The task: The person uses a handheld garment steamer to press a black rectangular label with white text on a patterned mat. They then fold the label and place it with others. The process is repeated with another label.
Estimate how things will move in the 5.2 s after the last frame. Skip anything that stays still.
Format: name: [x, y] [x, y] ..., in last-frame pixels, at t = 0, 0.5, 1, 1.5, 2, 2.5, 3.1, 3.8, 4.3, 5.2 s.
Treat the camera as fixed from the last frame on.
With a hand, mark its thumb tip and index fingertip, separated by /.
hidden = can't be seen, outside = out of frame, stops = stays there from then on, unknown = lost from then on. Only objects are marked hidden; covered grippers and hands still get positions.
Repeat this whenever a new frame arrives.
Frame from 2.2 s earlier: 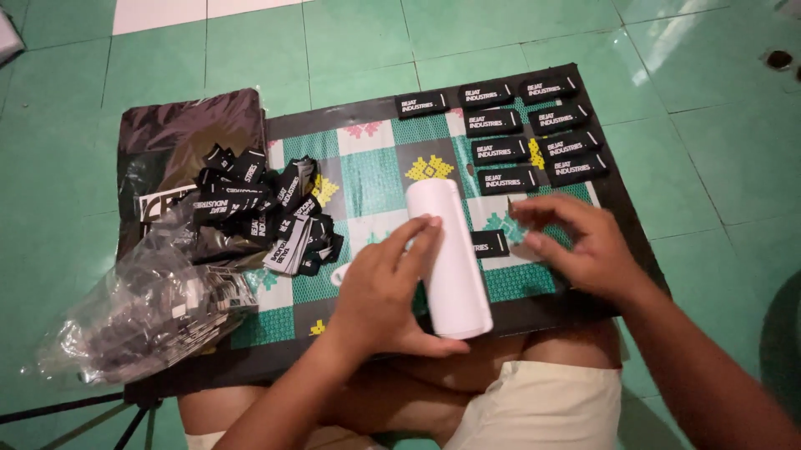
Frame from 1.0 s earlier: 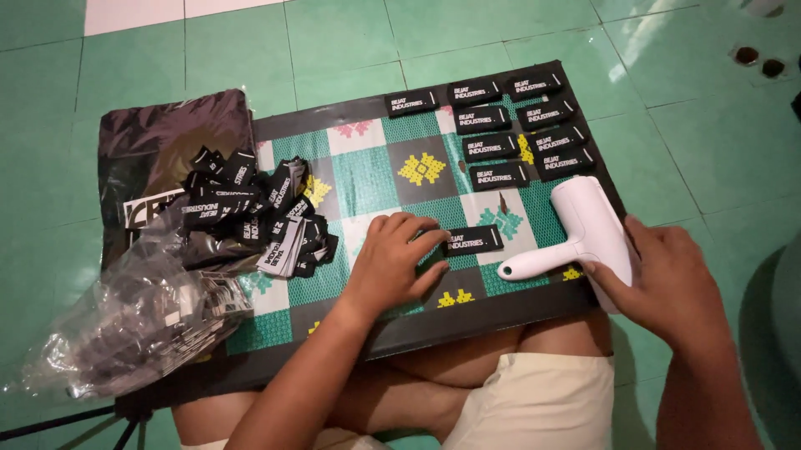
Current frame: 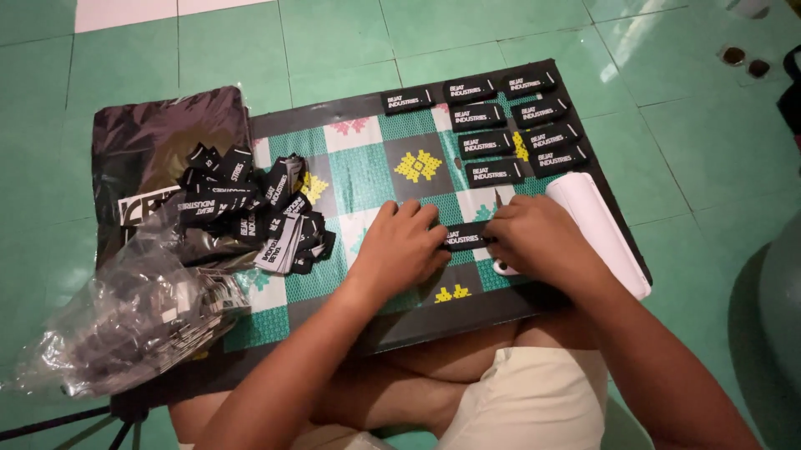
black label with white text: [467, 236] [466, 236] [433, 224] [390, 193] [382, 190] [371, 190] [369, 201] [363, 193] [368, 190] [372, 185]
left hand: [444, 253]/[435, 236] [441, 242]/[435, 240] [410, 223]/[399, 224] [383, 206]/[383, 189] [374, 197]/[375, 198] [352, 199]/[362, 188] [390, 231]/[376, 176] [371, 214]/[367, 174] [363, 200]/[360, 190] [360, 183]/[364, 175]
right hand: [496, 249]/[494, 236] [490, 250]/[489, 235] [461, 236]/[468, 226] [409, 198]/[411, 191] [395, 199]/[391, 187] [394, 189]/[392, 193] [386, 194]/[385, 197] [388, 188]/[385, 194] [389, 181]/[387, 191] [409, 182]/[406, 143]

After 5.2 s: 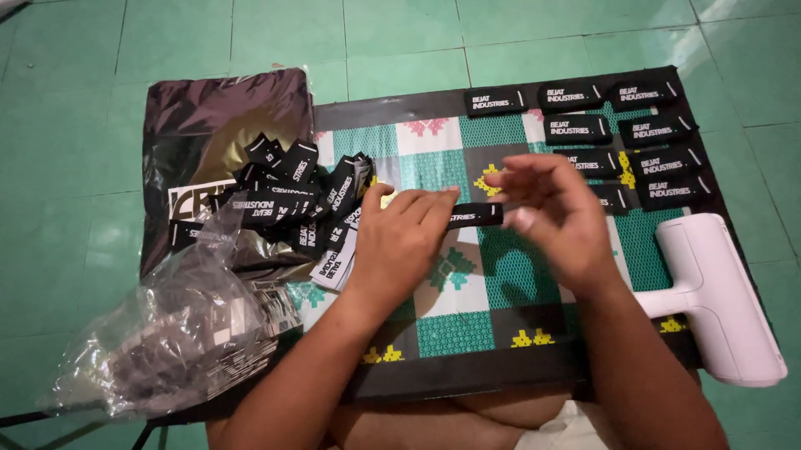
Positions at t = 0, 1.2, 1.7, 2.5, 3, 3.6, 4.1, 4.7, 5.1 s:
black label with white text: [469, 215] [467, 223] [466, 241] [464, 222] [465, 228] [460, 236] [467, 234] [469, 241] [468, 253]
left hand: [447, 206]/[452, 197] [424, 227]/[438, 176] [446, 225]/[452, 239] [425, 202]/[441, 195] [431, 208]/[443, 197] [440, 215]/[457, 207] [449, 217]/[461, 206] [443, 226]/[445, 220] [451, 274]/[447, 244]
right hand: [513, 215]/[510, 164] [497, 227]/[487, 210] [495, 237]/[484, 228] [500, 226]/[491, 209] [499, 231]/[491, 216] [495, 238]/[485, 225] [496, 242]/[490, 217] [494, 252]/[485, 232] [495, 262]/[488, 244]

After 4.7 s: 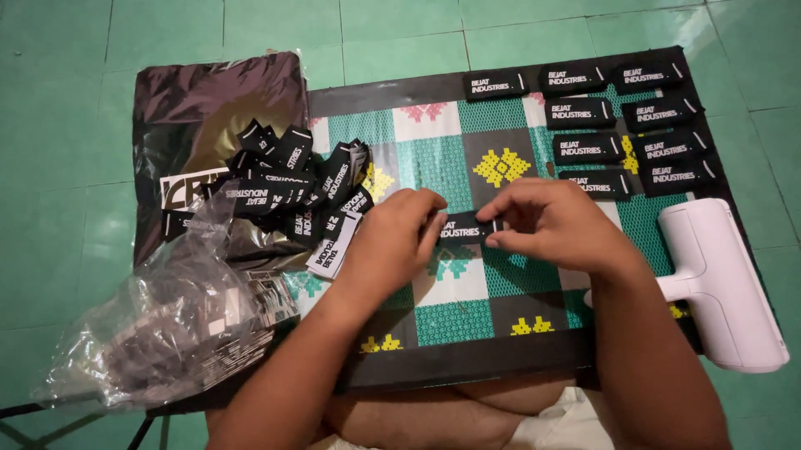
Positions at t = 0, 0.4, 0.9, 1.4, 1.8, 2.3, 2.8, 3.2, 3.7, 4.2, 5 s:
left hand: [441, 214]/[443, 208] [449, 263]/[445, 233] [449, 259]/[444, 238] [457, 257]/[450, 243] [456, 259]/[454, 235] [457, 259]/[450, 243] [450, 259]/[444, 240] [366, 223]/[350, 209] [344, 235]/[343, 231] [370, 228]/[362, 215] [383, 226]/[356, 210]
right hand: [492, 240]/[483, 220] [494, 251]/[487, 232] [499, 252]/[498, 231] [497, 254]/[494, 231] [498, 257]/[494, 230] [498, 255]/[493, 228] [500, 254]/[493, 231] [491, 224]/[494, 209] [452, 212]/[453, 200] [439, 208]/[440, 200] [467, 177]/[467, 148]

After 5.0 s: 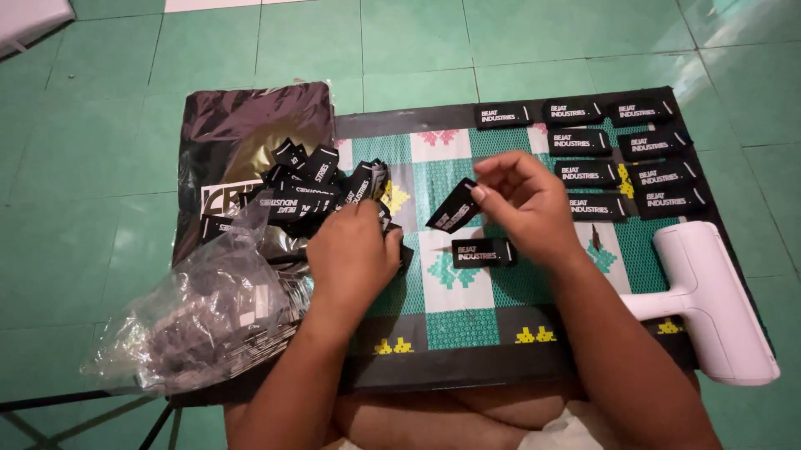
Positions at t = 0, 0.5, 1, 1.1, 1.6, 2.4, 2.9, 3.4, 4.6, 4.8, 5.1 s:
black label with white text: [456, 206] [456, 205] [441, 222] [442, 219] [447, 212] [444, 211] [444, 209] [448, 212] stops
left hand: [398, 237]/[374, 221] [380, 240]/[379, 223] [439, 213]/[442, 198] [437, 217]/[432, 192] [441, 228]/[441, 210] [436, 222]/[437, 211] [440, 231]/[438, 195] [443, 227]/[447, 193] [442, 222]/[440, 192] stops
right hand: [477, 193]/[478, 167] [475, 192]/[476, 169] [474, 199]/[463, 191] [468, 207]/[458, 197] [466, 205]/[470, 182] [461, 214]/[465, 195] [467, 205]/[474, 195] [470, 201]/[481, 194] [475, 197]/[476, 170] stops

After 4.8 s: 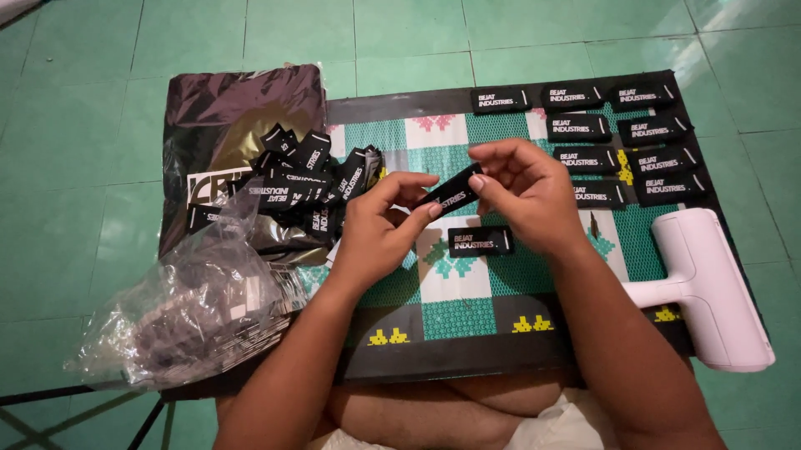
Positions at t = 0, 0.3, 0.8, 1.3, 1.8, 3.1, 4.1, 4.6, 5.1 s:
black label with white text: [449, 194] [450, 195] [460, 215] [482, 238] stops
left hand: [434, 207]/[433, 180] [433, 205]/[433, 182] [438, 209]/[444, 201] [458, 231]/[464, 226] [469, 251]/[464, 214] [459, 260]/[457, 238] [430, 210]/[428, 199] [366, 188]/[354, 158] [377, 181]/[369, 169]
right hand: [473, 182]/[475, 150] [473, 182]/[471, 151] [488, 206]/[479, 201] [503, 222]/[507, 226] [498, 237]/[510, 215] [493, 252]/[484, 215] [490, 250]/[485, 216] [485, 228]/[484, 208] [485, 224]/[482, 201]

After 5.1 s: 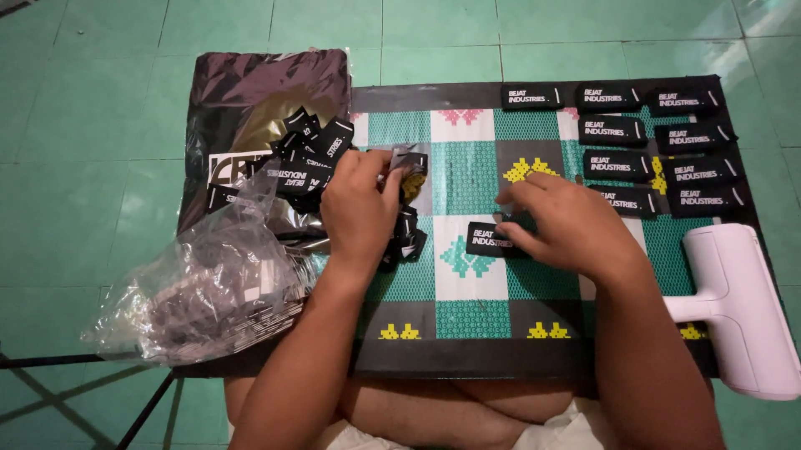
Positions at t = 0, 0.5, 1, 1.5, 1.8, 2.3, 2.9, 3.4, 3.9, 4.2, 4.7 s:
black label with white text: [396, 165] [477, 201] [474, 231] [503, 171] [498, 173] [496, 174] [498, 173] [479, 179] [468, 210] [472, 202] [473, 202]
small bunch of black labels: [408, 164] [397, 170] [397, 170] [403, 164] [413, 169] [418, 174] [423, 173] [412, 168] stops
left hand: [399, 174]/[391, 161] [457, 201]/[477, 211] [463, 203]/[460, 179] [411, 195]/[399, 147] [406, 186]/[400, 152] [414, 184]/[402, 157] [417, 166]/[423, 165] [469, 196]/[488, 194] [453, 197]/[460, 176] [453, 194]/[453, 167] [449, 189]/[456, 172]
right hand: [507, 226]/[505, 201] [505, 194]/[493, 165] [492, 229]/[489, 174] [515, 193]/[537, 139] [513, 195]/[531, 145] [507, 194]/[526, 165] [506, 192]/[505, 179] [494, 205]/[490, 185] [497, 220]/[491, 172] [499, 215]/[503, 163] [505, 203]/[506, 166]

